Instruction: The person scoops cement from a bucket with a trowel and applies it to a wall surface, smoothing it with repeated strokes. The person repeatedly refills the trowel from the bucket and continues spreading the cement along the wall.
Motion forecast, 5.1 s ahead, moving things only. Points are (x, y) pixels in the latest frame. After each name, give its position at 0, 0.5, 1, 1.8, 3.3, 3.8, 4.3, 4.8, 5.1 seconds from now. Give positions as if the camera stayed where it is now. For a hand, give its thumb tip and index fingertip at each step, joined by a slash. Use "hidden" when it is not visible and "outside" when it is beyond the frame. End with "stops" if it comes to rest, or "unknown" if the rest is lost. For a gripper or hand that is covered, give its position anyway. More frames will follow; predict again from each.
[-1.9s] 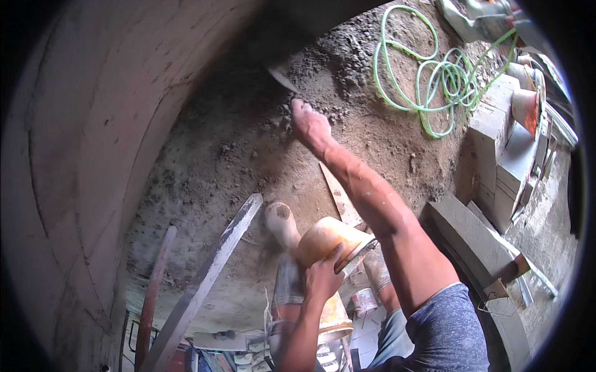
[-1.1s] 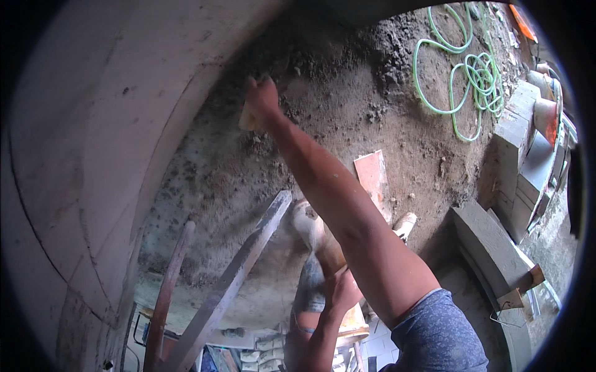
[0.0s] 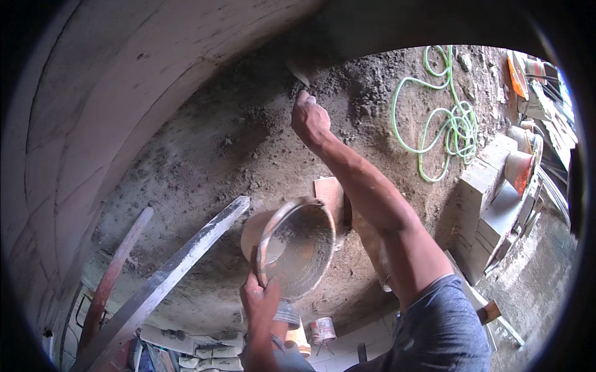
metal trowel with wooden handle: (301, 77) (284, 90) (349, 88) (327, 55) (257, 80) (269, 124) (255, 128) (258, 109) (285, 110)
small yellow-orange bucket: (291, 246) (290, 236) (297, 238) (295, 237) (285, 218) (300, 221) (296, 244) (292, 230) (300, 232)
left hand: (275, 277)/(265, 263) (281, 274)/(276, 234) (294, 270)/(299, 237) (296, 275)/(298, 240) (269, 232)/(257, 217) (281, 242)/(262, 218) (306, 253)/(299, 224) (302, 249)/(303, 215) (307, 254)/(309, 222)
right hand: (302, 107)/(305, 103) (300, 118)/(301, 112) (341, 117)/(347, 112) (322, 83)/(328, 75) (272, 79)/(272, 64) (309, 120)/(304, 109) (274, 135)/(278, 123) (252, 110)/(256, 105) (315, 111)/(314, 100)

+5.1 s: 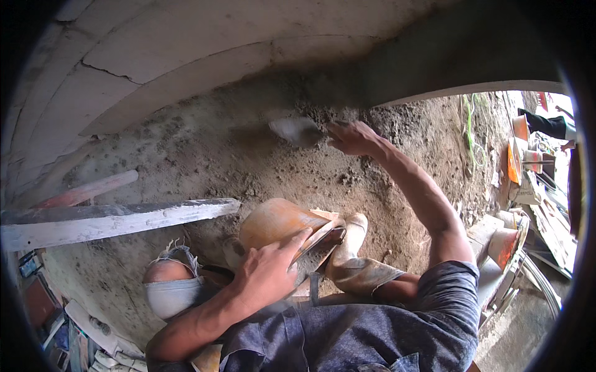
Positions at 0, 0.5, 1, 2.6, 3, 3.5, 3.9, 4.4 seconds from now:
metal trowel with wooden handle: (303, 132) (318, 95) (338, 91) hidden hidden hidden hidden hidden
small yellow-orange bucket: (291, 240) (297, 233) (303, 208) hidden hidden hidden hidden hidden
left hand: (291, 267)/(304, 231) (299, 252)/(303, 216) (273, 224)/(263, 214) unknown
right hand: (330, 141)/(332, 132) (324, 101)/(323, 93) (338, 104)/(336, 90) unknown

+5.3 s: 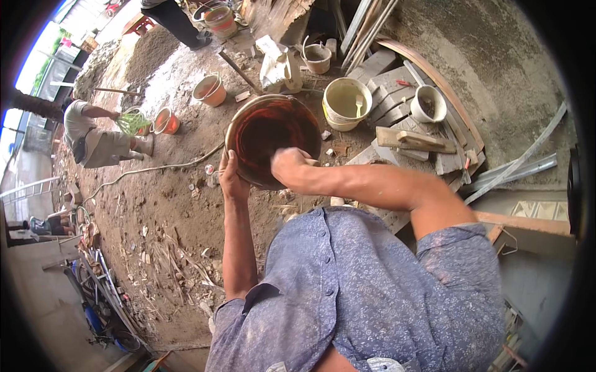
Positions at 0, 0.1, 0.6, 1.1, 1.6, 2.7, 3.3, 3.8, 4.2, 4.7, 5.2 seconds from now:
metal trowel with wooden handle: hidden hidden hidden hidden (294, 148) (363, 192) (390, 182) (387, 173) (385, 163) (380, 146) (370, 148)
small yellow-orange bucket: (274, 141) (268, 145) (282, 128) (292, 135) (287, 142) (361, 171) (322, 184) (349, 148) (368, 121) (346, 129) (340, 145)
left hand: (232, 153)/(236, 140) (228, 153)/(231, 139) (250, 130)/(251, 119) (269, 131)/(265, 117) (248, 149)/(251, 132) (356, 157)/(360, 143) (318, 183)/(316, 167) (343, 147)/(342, 127) (362, 133)/(365, 110) (332, 135)/(330, 114) (331, 149)/(329, 130)
right hand: (300, 168)/(297, 163) (303, 164)/(298, 157) (310, 140)/(310, 137) (317, 135)/(319, 132) (303, 162)/(306, 156) (361, 194)/(356, 197) (391, 205)/(393, 204) (367, 168)/(366, 157) (371, 153)/(368, 141) (383, 157)/(372, 159) (384, 175)/(383, 164)

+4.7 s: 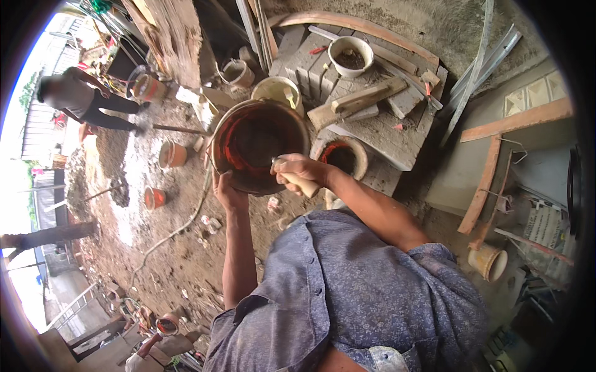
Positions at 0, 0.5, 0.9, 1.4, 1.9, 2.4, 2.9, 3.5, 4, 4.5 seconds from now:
metal trowel with wooden handle: (273, 158) (289, 151) hidden hidden hidden (276, 129) (352, 155) (347, 145) (327, 176) (337, 160)
small yellow-orange bucket: (260, 146) (265, 160) (263, 133) (252, 136) (234, 126) (257, 147) (255, 209) (276, 182) stops
pale bucket with red-orange interior: (343, 159) (343, 159) (343, 159) (343, 159) (343, 159) (343, 159) (343, 159) (336, 160) (331, 158) (331, 168)
left hand: (229, 174)/(221, 155) (244, 180)/(236, 164) (239, 160)/(237, 153) (232, 153)/(220, 132) (233, 153)/(223, 133) (248, 175)/(237, 171) (256, 227)/(255, 228) (318, 168)/(323, 171) (302, 164)/(307, 167) (310, 188)/(314, 192)
right hand: (278, 169)/(276, 173) (314, 169)/(311, 157) (286, 153)/(284, 150) (293, 132)/(281, 120) (274, 160)/(263, 153) (301, 155)/(295, 161) (368, 171)/(370, 166) (358, 156)/(356, 151) (326, 184)/(329, 188) (342, 162)/(340, 167)

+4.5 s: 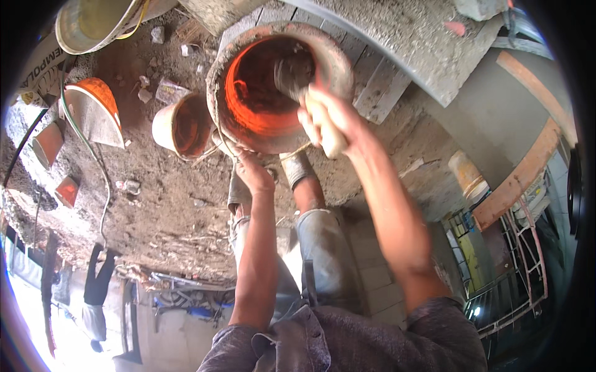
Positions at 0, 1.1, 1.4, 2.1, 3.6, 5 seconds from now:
metal trowel with wooden handle: (298, 84) outside outside (323, 365) (470, 279) (509, 255)
pale bucket with red-orange interior: (279, 88) outside hidden outside (467, 299) (511, 272)
left hand: (238, 142)/(248, 135) outside outside outside (478, 296)/(482, 289) (513, 270)/(519, 264)
right hand: (313, 90)/(309, 103) (331, 330)/(320, 304) outside (322, 358)/(334, 342) (464, 283)/(463, 280) (506, 256)/(508, 254)

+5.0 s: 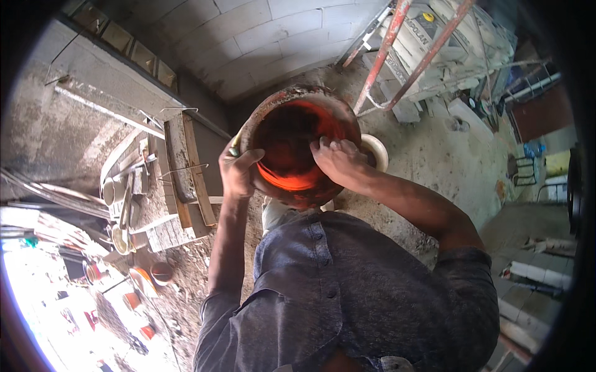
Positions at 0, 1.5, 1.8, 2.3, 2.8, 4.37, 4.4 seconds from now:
metal trowel with wooden handle: (303, 149) hidden hidden (226, 157) (207, 152) (195, 125) (196, 125)
pale bucket with red-orange interior: (298, 147) (215, 127) (207, 120) (195, 153) (218, 206) (257, 287) (257, 285)
left hand: (259, 154)/(257, 132) (204, 144)/(197, 134) (201, 134)/(197, 127) (191, 178)/(180, 181) (225, 235)/(221, 242) (271, 301)/(274, 299) (271, 301)/(274, 299)
right hand: (320, 154)/(321, 145) (257, 125)/(269, 122) (254, 132)/(260, 130) (239, 140)/(240, 142) (227, 129)/(229, 130) (199, 127)/(208, 127) (199, 127)/(208, 126)

